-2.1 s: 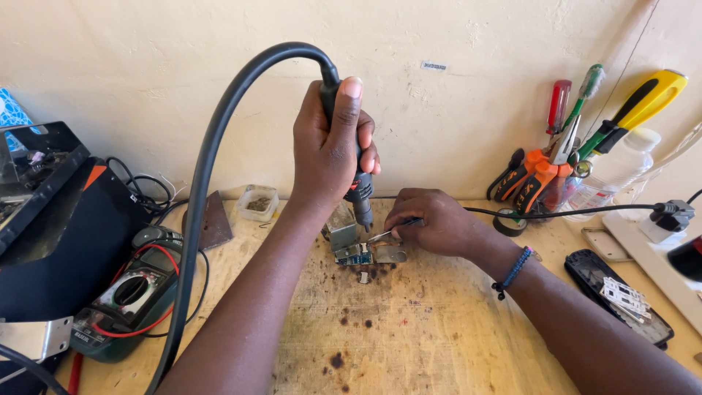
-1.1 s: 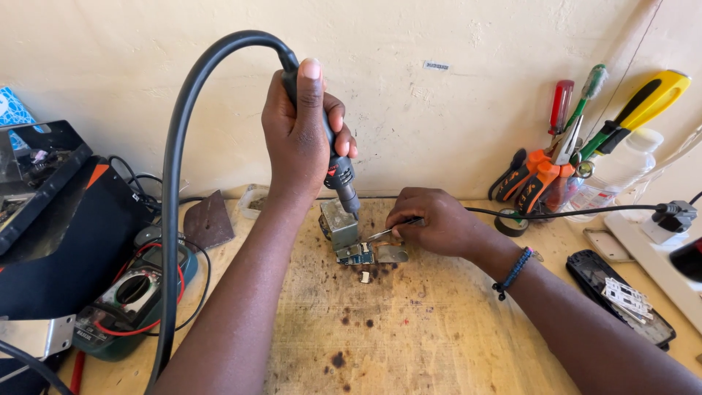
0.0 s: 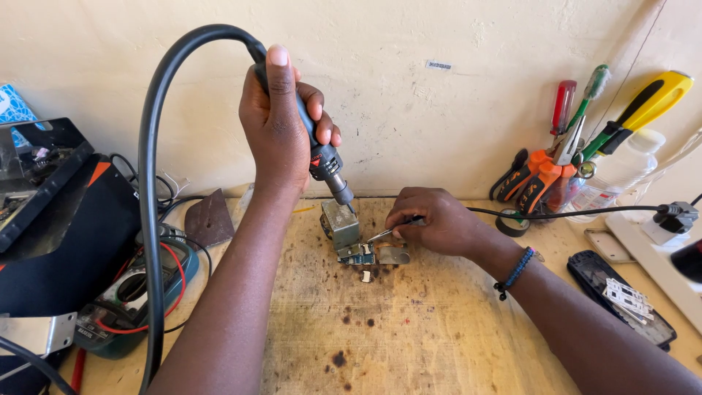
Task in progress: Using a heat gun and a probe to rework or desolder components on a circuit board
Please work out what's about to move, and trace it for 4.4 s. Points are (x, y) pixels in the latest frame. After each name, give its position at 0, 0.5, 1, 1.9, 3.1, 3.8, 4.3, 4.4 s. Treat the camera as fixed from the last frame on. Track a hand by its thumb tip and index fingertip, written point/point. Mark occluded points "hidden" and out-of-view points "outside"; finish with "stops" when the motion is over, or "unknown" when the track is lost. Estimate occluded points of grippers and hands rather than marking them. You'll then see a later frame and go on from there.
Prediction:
black heat gun with hose: (310, 137) (310, 139) (271, 120) (299, 134) (375, 182) stops
metal tweezers: (395, 228) (396, 242) (409, 202) (421, 207) (419, 221) stops
tiny silver connector: (365, 248) (371, 266) stops
left hand: (276, 56)/(296, 83) (272, 56)/(296, 84) (184, 65)/(228, 81) (241, 64)/(273, 85) (389, 120)/(391, 142) (393, 122)/(392, 145) stops
right hand: (394, 231)/(387, 229) (394, 241)/(388, 241) (406, 209)/(401, 201) (415, 210)/(413, 216) (408, 253)/(404, 238) (408, 252)/(407, 240) (409, 253)/(403, 236) (410, 249)/(401, 229)

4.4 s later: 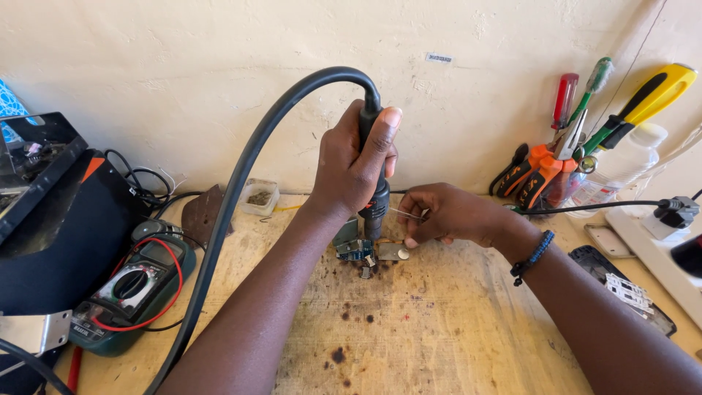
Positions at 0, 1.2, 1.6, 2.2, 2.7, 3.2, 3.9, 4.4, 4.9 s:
right hand: (408, 245)/(400, 224) (410, 248)/(394, 224) (409, 248)/(396, 225) (409, 249)/(402, 231) stops

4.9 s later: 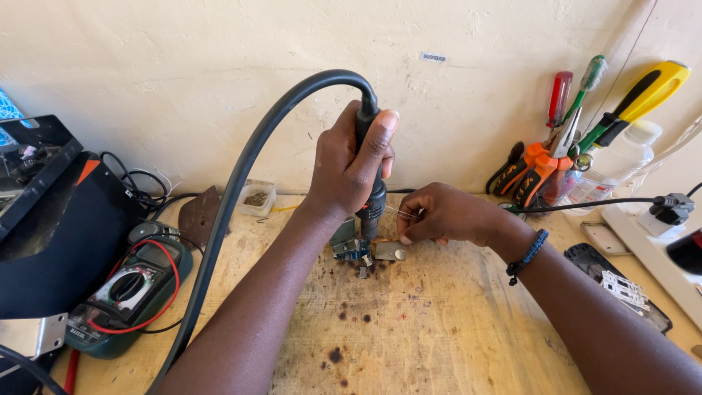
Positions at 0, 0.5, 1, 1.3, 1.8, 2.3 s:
black heat gun with hose: (371, 180) (374, 181) (369, 177) (347, 162) (340, 155) (350, 159)
metal tweezers: (414, 217) (413, 216) (415, 214) (426, 203) (438, 145) (385, 119)
small flat metal plate: (389, 251) (391, 249) (394, 247) (406, 238) (417, 237) (417, 237)
left hand: (389, 120)/(391, 141) (394, 121)/(394, 145) (386, 117)/(387, 138) (340, 88)/(353, 113) (327, 94)/(337, 107) (349, 91)/(346, 105)
right hand: (403, 241)/(402, 232) (404, 240)/(401, 232) (406, 239)/(404, 230) (421, 229)/(420, 223) (417, 167)/(422, 168) (345, 153)/(357, 139)

